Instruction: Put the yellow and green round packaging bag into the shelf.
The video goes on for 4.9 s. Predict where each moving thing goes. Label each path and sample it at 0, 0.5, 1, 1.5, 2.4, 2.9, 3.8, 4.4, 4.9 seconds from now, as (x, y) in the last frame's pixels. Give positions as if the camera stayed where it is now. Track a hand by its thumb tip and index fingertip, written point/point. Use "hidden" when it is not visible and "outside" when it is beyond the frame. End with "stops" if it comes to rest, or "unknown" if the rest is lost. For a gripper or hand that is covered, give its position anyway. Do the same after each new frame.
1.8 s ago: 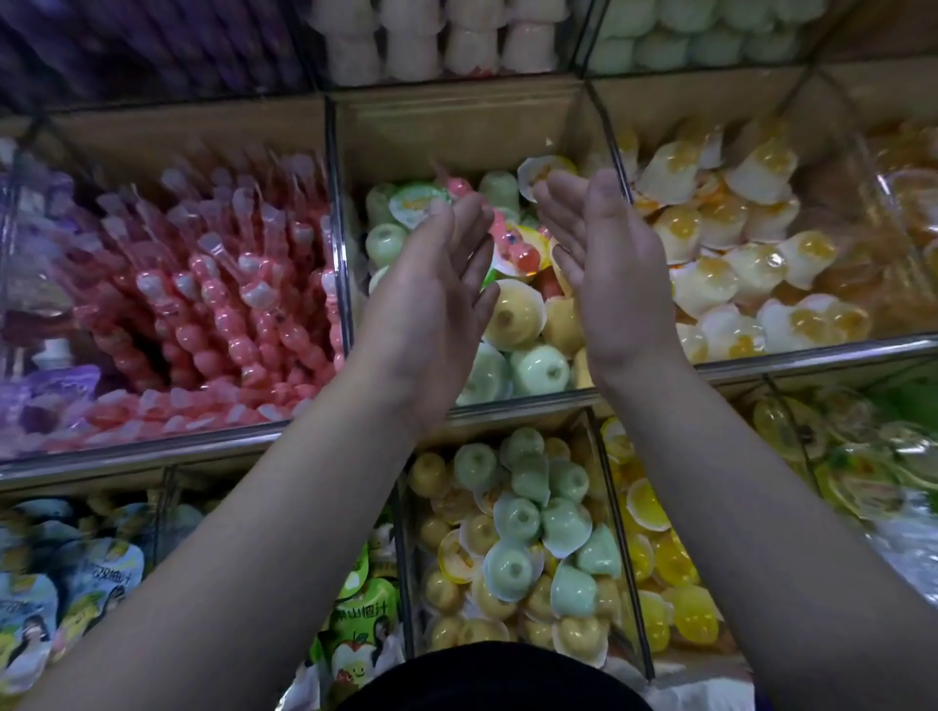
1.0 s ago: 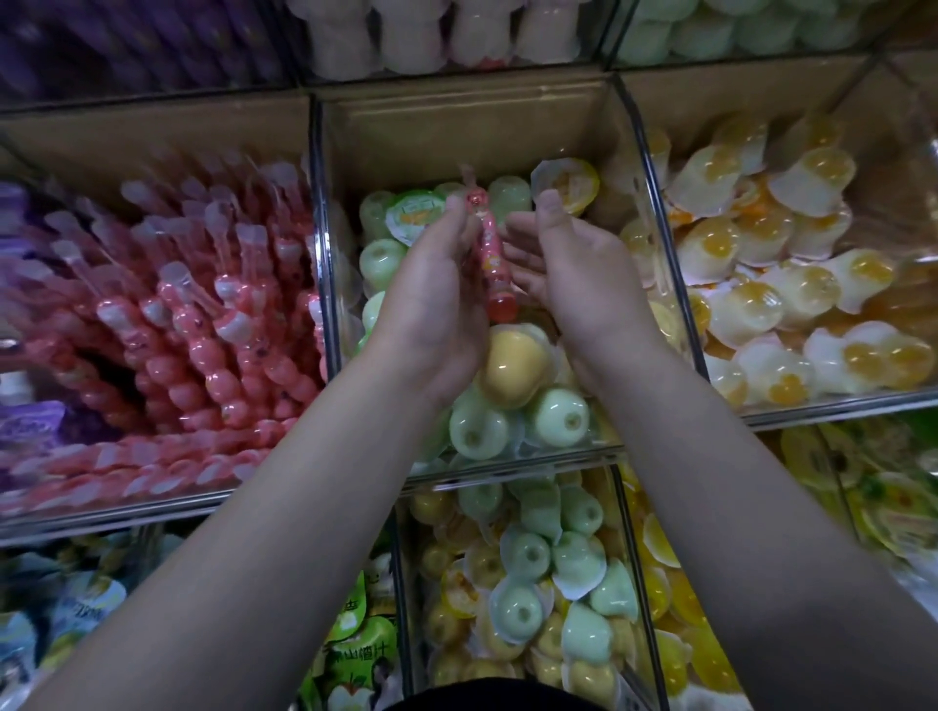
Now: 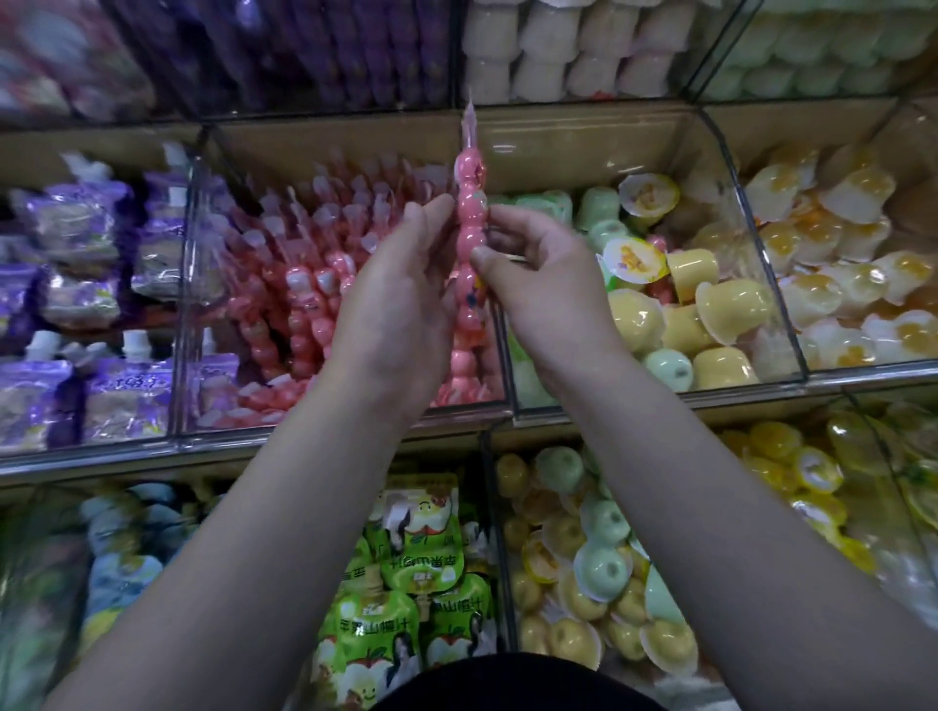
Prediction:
pink beaded jelly stick: (471, 232) (384, 288) (391, 301) hidden hidden hidden hidden hidden hidden
yellow jelly cup: (736, 309) (736, 309) (736, 309) (736, 309) (736, 309) (736, 309) (714, 305) (703, 321) (655, 415)
left hand: (415, 208)/(462, 200) (354, 244)/(398, 241) (348, 236)/(378, 217) (465, 250)/(531, 235) (679, 230)/(646, 216) (717, 217)/(666, 231) (701, 256)/(706, 268) (703, 285)/(721, 279) (647, 390)/(646, 364)
right hand: (471, 251)/(472, 214) (394, 278)/(396, 246) (406, 230)/(393, 232) (535, 230)/(496, 248) (798, 222)/(711, 210) (803, 208)/(751, 203) (732, 236)/(703, 255) (713, 296)/(696, 272) (653, 407)/(658, 361)

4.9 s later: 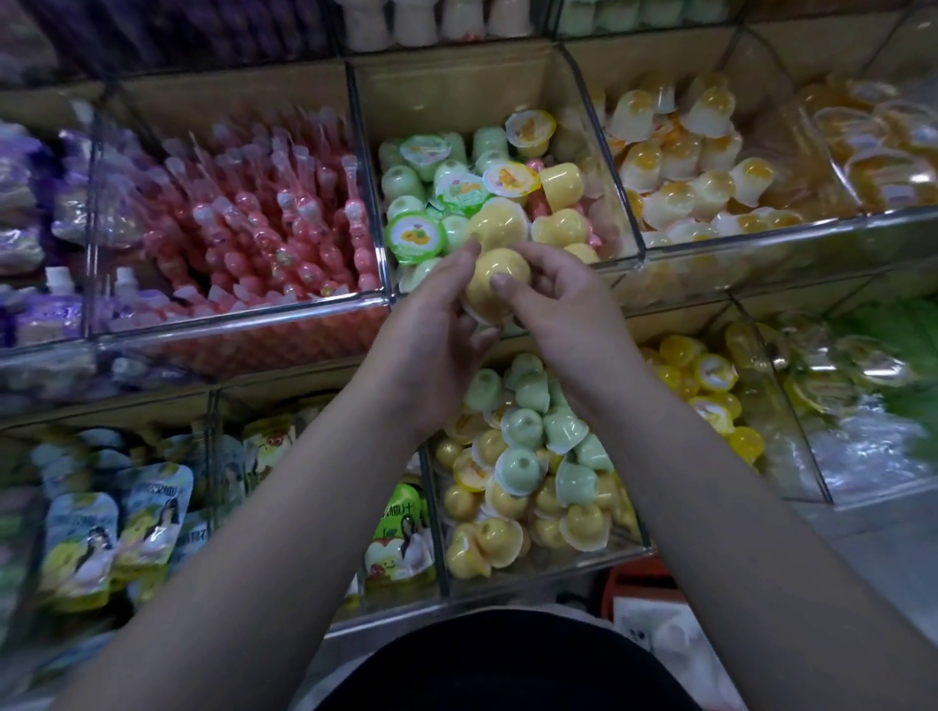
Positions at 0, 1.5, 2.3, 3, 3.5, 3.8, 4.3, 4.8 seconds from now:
yellow jelly cup: (497, 281) (471, 459) (466, 471) (464, 481) stops
left hand: (476, 251)/(492, 244) (476, 460)/(487, 443) (466, 465)/(474, 457) (463, 410)/(480, 399) (437, 272)/(464, 253) (455, 216)/(459, 214) (466, 177)/(474, 184) (469, 178)/(489, 180)
right hand: (492, 273)/(504, 242) (469, 480)/(467, 444) (463, 465)/(460, 446) (473, 413)/(471, 379) (513, 286)/(519, 259) (513, 230)/(503, 204) (484, 215)/(487, 177) (480, 250)/(481, 200)

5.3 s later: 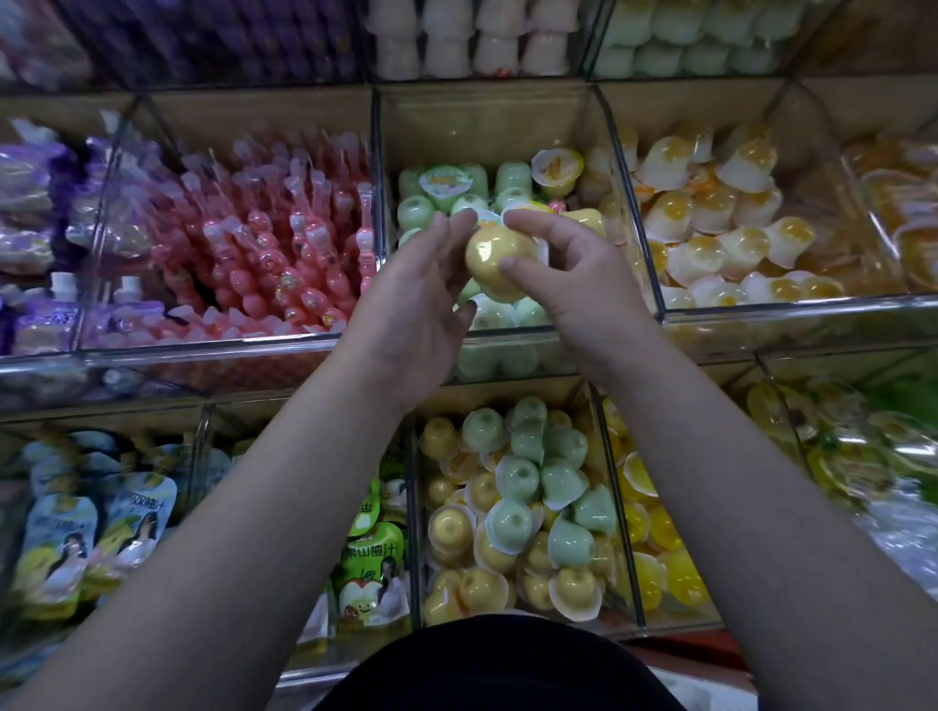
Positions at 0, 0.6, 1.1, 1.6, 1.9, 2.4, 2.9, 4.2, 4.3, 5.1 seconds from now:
yellow jelly cup: (500, 258) (467, 342) (469, 422) (466, 448) (471, 448) (465, 458) (455, 481) hidden hidden (442, 485)
left hand: (442, 216)/(482, 216) (404, 306)/(452, 294) (406, 402)/(468, 390) (416, 429)/(456, 413) (428, 430)/(461, 414) (437, 435)/(462, 421) (445, 452)/(463, 446) unknown
right hand: (497, 262)/(498, 219) (439, 384)/(457, 296) (440, 458)/(458, 391) (424, 477)/(459, 425) (435, 468)/(463, 430) (452, 480)/(456, 432) (446, 498)/(451, 455) unknown

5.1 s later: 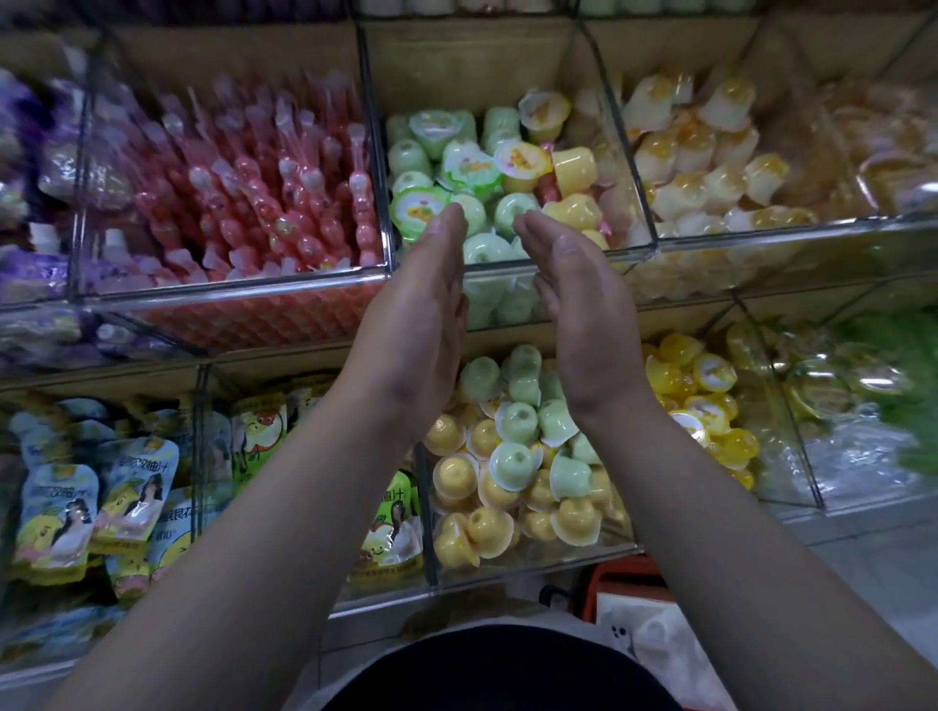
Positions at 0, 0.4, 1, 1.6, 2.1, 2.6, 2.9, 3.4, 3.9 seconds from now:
yellow jelly cup: (575, 213) (575, 213) (575, 213) (556, 204) (547, 176) (501, 224) (464, 282) (468, 378) (479, 418)
left hand: (442, 222)/(463, 206) (466, 156)/(479, 151) (528, 137)/(560, 137) (520, 139)/(535, 144) (524, 151)/(546, 147) (483, 212)/(494, 184) (458, 281)/(466, 237) (463, 379)/(459, 348) (454, 420)/(458, 397)
right hand: (562, 235)/(520, 208) (576, 165)/(537, 150) (566, 145)/(566, 145) (540, 211)/(545, 183) (522, 199)/(538, 145) (480, 252)/(499, 187) (460, 307)/(464, 240) (456, 399)/(470, 331) (459, 435)/(482, 385)

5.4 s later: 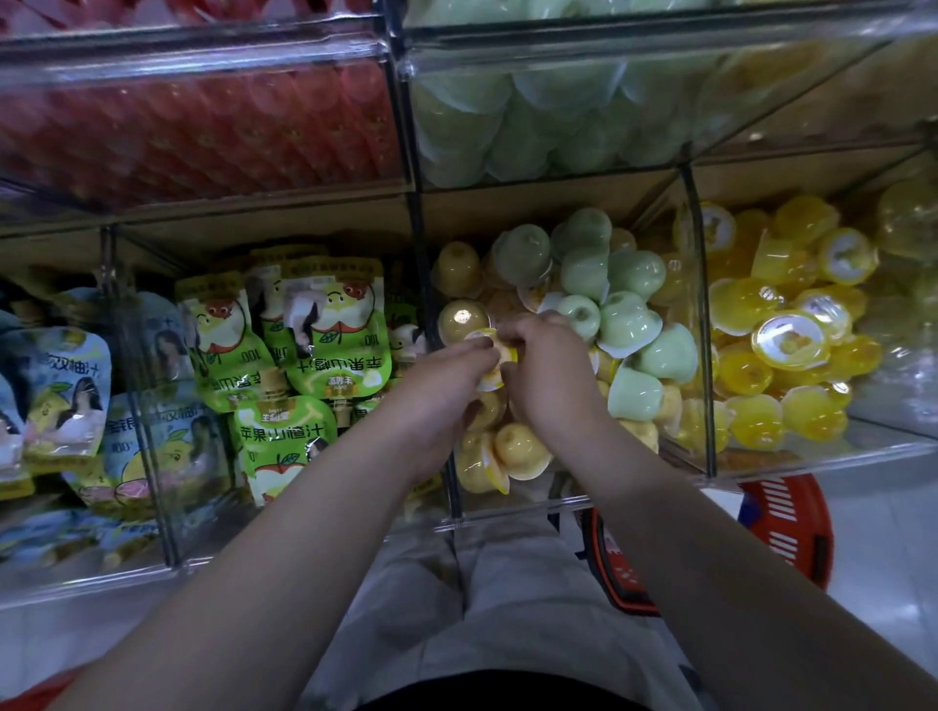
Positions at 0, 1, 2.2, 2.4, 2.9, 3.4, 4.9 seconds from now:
yellow jelly cup: outside outside outside outside outside outside (668, 35)
left hand: (496, 352)/(512, 341) (472, 307)/(491, 275) unknown
right hand: (511, 362)/(498, 328) (585, 289)/(529, 275) unknown

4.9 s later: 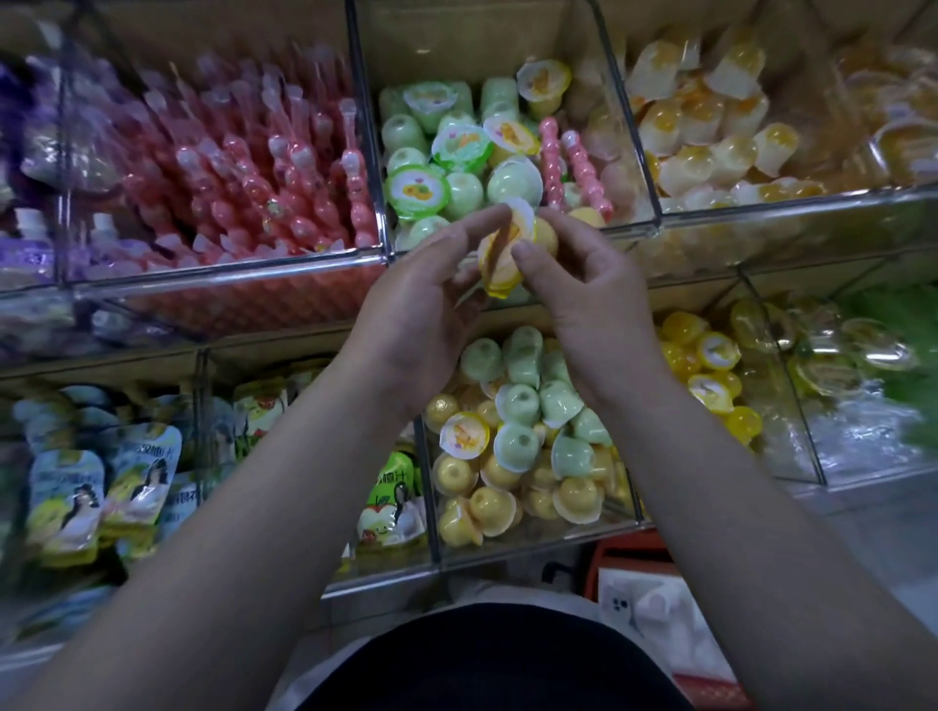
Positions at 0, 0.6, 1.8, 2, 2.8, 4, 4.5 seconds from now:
yellow jelly cup: (514, 248) (499, 356) (471, 383) (466, 381) (458, 386) hidden (463, 395)
left hand: (470, 233)/(512, 208) (472, 335)/(493, 325) (458, 373)/(472, 365) (455, 374)/(462, 370) (444, 373)/(473, 377) (433, 306)/(450, 288) (440, 202)/(461, 189)
right hand: (510, 243)/(527, 213) (499, 341)/(498, 329) (486, 374)/(485, 361) (478, 376)/(479, 359) (459, 369)/(447, 380) (515, 293)/(475, 294) (567, 190)/(507, 197)

